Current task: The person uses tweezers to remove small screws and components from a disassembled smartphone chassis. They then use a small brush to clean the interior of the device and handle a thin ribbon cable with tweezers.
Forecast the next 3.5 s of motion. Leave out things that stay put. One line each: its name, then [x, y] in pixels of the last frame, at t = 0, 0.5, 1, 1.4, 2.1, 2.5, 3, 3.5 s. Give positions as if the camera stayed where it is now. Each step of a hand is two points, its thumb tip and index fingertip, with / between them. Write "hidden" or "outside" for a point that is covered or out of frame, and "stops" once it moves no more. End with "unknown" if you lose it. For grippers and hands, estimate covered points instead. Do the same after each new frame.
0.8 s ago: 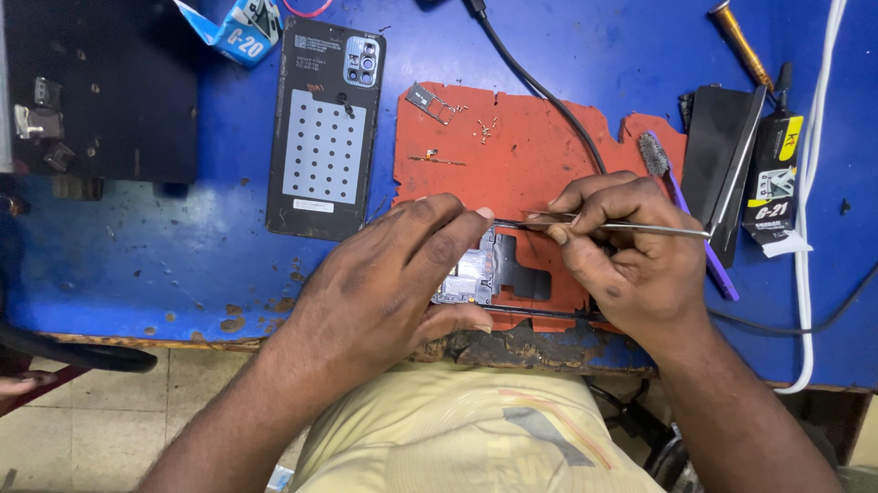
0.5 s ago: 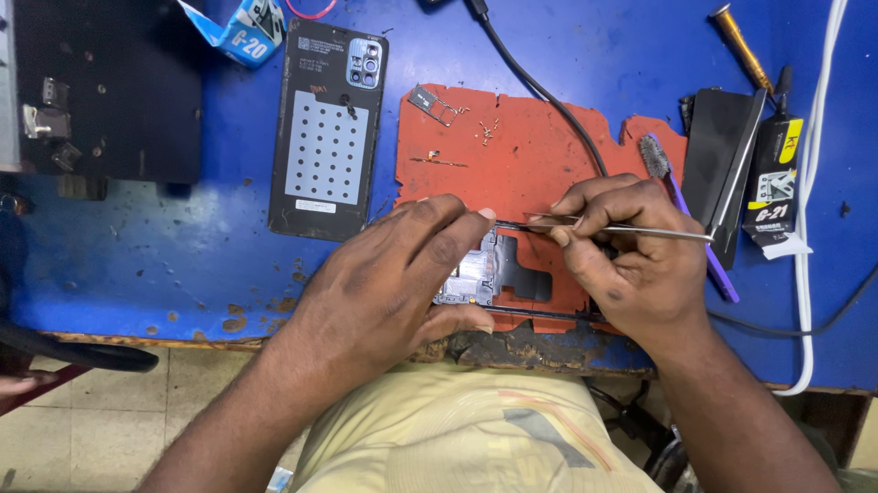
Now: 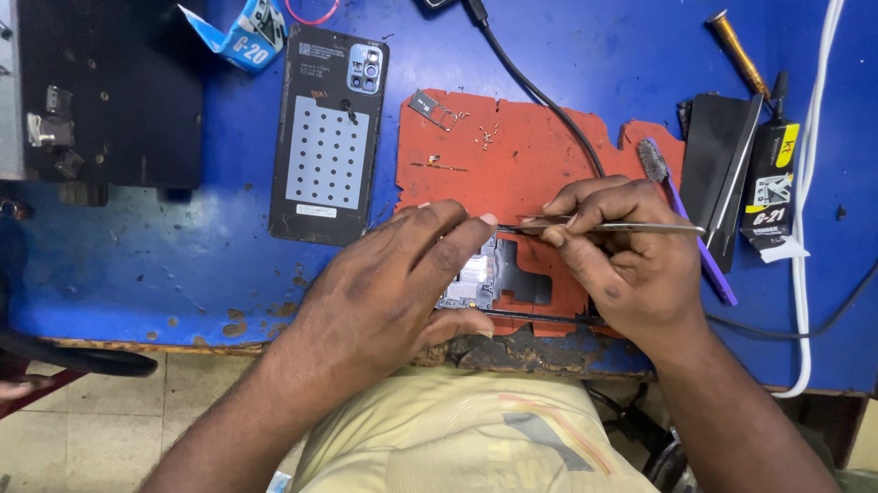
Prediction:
metal tweezers: [613, 226] [612, 230] [616, 228] [617, 241] [658, 241] [608, 281] [608, 273] [638, 269]
right hand: [566, 234]/[583, 220] [562, 235]/[579, 224] [565, 235]/[580, 224] [563, 245]/[578, 234] [608, 236]/[621, 233] [557, 266]/[560, 259] [558, 257]/[566, 254] [579, 252]/[593, 253]

